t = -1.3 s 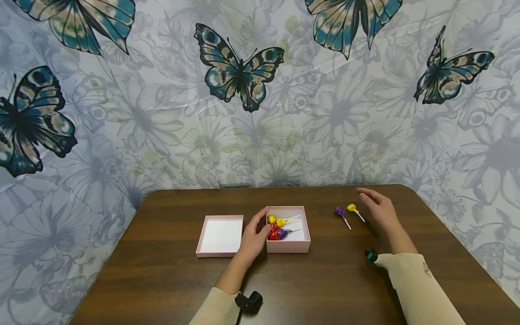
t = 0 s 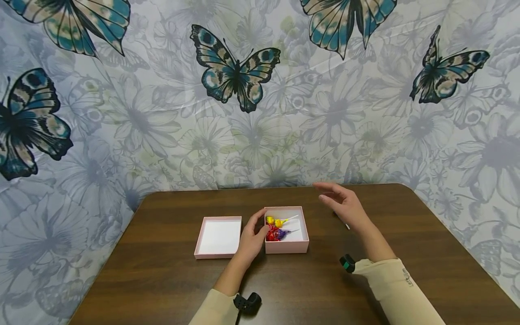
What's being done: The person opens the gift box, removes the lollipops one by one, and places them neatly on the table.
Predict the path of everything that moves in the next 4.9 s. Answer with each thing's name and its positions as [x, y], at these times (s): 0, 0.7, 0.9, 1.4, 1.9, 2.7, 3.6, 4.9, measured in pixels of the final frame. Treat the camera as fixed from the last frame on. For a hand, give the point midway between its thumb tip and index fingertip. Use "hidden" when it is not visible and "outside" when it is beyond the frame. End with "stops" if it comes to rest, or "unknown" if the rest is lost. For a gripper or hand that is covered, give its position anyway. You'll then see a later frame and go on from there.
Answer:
purple lollipop: [284, 234] [284, 234] [284, 234] [284, 234] [284, 234] [284, 234] [280, 235] [289, 212]
right hand: [319, 191] [294, 211] [291, 214] [283, 224] [279, 231] [279, 235] [278, 238] [287, 211]

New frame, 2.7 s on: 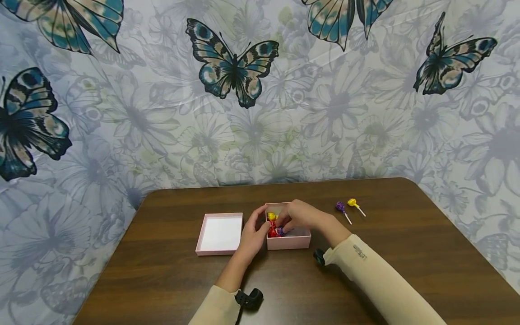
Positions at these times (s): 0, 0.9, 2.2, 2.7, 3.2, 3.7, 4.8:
purple lollipop: [281, 232] [281, 232] [289, 209] [304, 200] [322, 190] [344, 182] [381, 190]
right hand: [280, 232] [280, 235] [288, 208] [303, 197] [324, 185] [349, 176] [387, 183]

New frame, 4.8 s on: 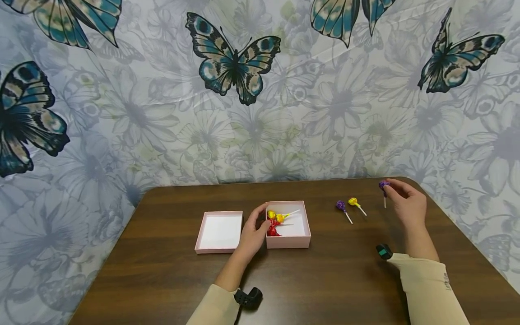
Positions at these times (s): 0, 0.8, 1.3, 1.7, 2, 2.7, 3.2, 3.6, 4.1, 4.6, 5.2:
purple lollipop: [383, 190] [379, 205] [374, 206] [373, 205] [372, 204] [370, 204] [372, 204] [374, 203] [373, 203] [373, 205] [374, 207]
right hand: [389, 183] [381, 198] [377, 199] [376, 200] [376, 200] [375, 202] [377, 207] [379, 207] [379, 205] [383, 198] [377, 179]

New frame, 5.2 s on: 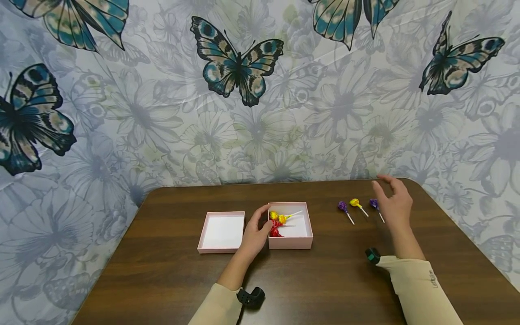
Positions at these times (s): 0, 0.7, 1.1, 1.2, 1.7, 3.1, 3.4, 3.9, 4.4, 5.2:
right hand: [379, 179] [337, 182] [308, 202] [304, 205] [286, 218] [277, 233] [276, 234] [277, 235] [274, 235] [276, 227]

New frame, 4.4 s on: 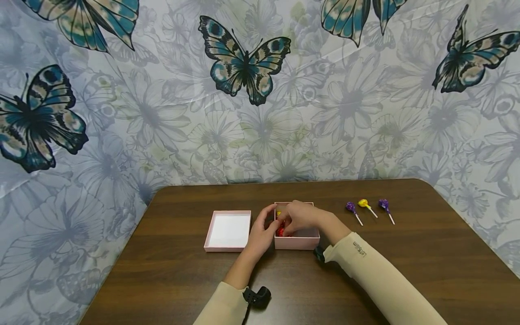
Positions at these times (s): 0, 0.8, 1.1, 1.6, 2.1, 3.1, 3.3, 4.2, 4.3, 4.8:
red lollipop: [283, 232] [284, 226] [287, 219] [297, 202] [314, 193] [336, 191] [338, 193] [328, 207] stops
right hand: [281, 235] [283, 227] [284, 217] [296, 199] [314, 190] [338, 187] [339, 189] [327, 202] stops

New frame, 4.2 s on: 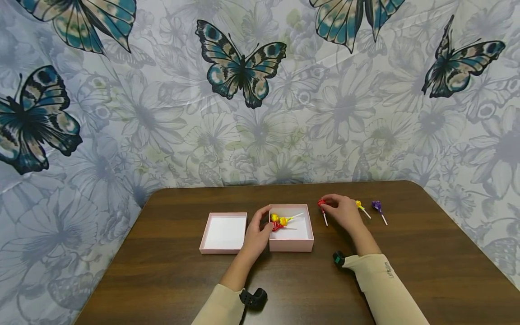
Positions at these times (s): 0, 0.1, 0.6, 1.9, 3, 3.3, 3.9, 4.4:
right hand: [322, 203] [322, 204] [320, 204] [323, 204] [321, 197] [317, 193] [286, 210] [277, 229]

